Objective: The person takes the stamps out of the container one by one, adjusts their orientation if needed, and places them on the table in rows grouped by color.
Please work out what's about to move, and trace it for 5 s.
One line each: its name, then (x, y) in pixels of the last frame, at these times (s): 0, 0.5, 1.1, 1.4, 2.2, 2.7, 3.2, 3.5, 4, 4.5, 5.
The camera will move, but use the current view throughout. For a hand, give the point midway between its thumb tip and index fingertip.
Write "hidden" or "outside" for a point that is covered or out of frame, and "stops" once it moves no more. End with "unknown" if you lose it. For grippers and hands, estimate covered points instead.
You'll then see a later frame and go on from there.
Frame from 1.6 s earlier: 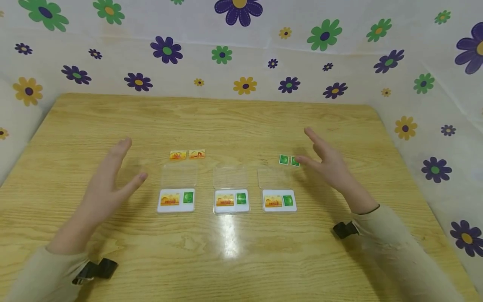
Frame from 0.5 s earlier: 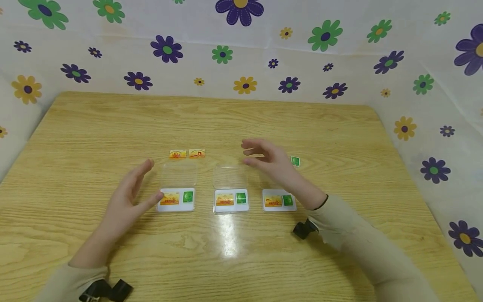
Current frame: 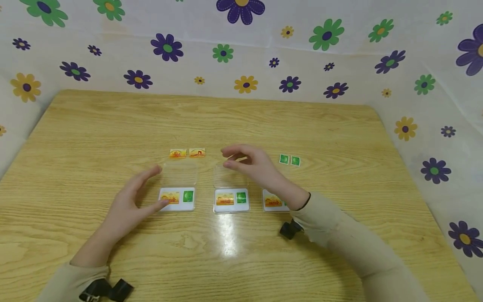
yellow-orange stamp: (170, 198) (170, 198) (170, 198) (170, 198) (169, 198) (169, 198) (169, 198) (169, 198) (170, 196) (175, 180) (176, 161)
left hand: (168, 184) (172, 189) (173, 192) stops
right hand: (226, 158) (209, 166) (186, 179) (181, 187) (174, 193) (174, 194) (174, 194) (173, 194) (174, 192) (179, 178) (180, 160)

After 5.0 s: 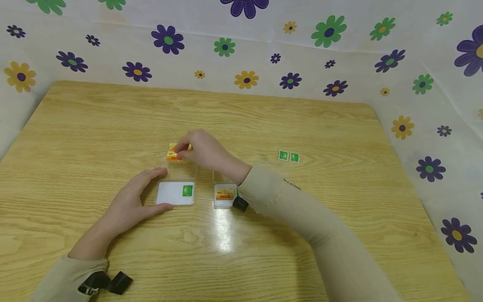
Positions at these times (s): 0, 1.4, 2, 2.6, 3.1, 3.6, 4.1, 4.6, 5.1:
yellow-orange stamp: (176, 156) (158, 149) stops
right hand: (180, 155) (162, 147) (161, 147) (170, 164) (184, 180) (190, 189) stops

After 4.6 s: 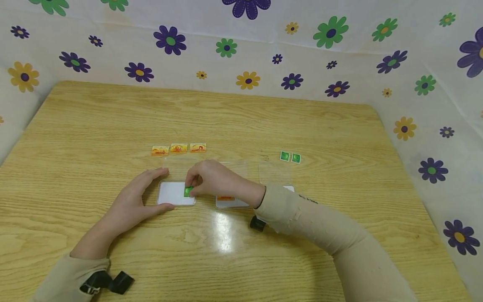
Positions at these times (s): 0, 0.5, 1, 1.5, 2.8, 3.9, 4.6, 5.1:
green stamp: (189, 191) (189, 190) (198, 182) (222, 168) (275, 153) stops
right hand: (192, 191) (192, 191) (201, 182) (223, 169) (276, 152) stops

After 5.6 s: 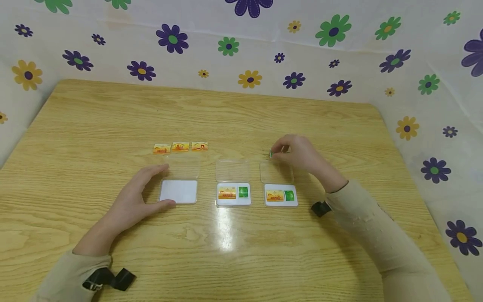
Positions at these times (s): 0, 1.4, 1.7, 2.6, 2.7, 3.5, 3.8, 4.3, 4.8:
yellow-orange stamp: (227, 193) (227, 193) (227, 193) (227, 194) (227, 194) (236, 162) (228, 149) (218, 145) (217, 146)
left hand: (175, 184) (228, 185) (228, 186) stops
right hand: (272, 155) (238, 183) (235, 187) (232, 193) (232, 193) (239, 163) (231, 150) (221, 145) (220, 146)

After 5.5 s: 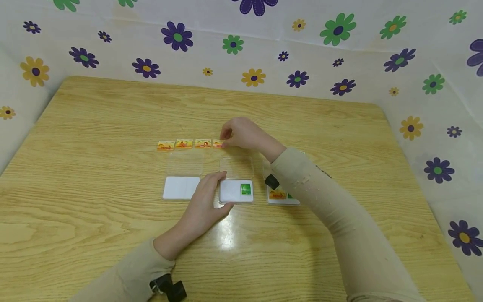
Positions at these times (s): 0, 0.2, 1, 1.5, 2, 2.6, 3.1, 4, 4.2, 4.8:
green stamp: (246, 190) (246, 190) (246, 190) (246, 190) (246, 189) (246, 188) (249, 186) (292, 161) (301, 157) (311, 156)
right hand: (224, 144) (225, 144) (245, 181) (248, 190) (248, 190) (249, 189) (251, 187) (292, 162) (302, 159) (311, 157)

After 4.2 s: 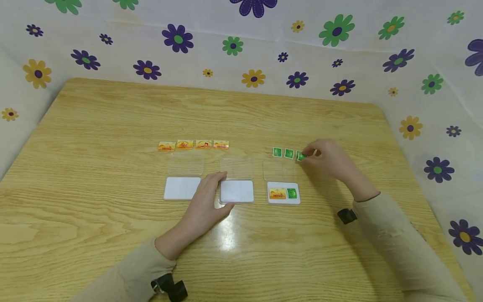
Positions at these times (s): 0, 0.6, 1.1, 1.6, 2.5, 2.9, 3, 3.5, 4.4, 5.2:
green stamp: (301, 157) (311, 156) stops
left hand: (231, 187) (232, 187) (231, 188) (232, 187) (232, 187) (239, 187) (244, 187) (273, 186) (280, 185) (278, 188)
right hand: (302, 159) (311, 157) (311, 158) (311, 158) (315, 157) (311, 159) (309, 160) (298, 169) (293, 175) (280, 193)

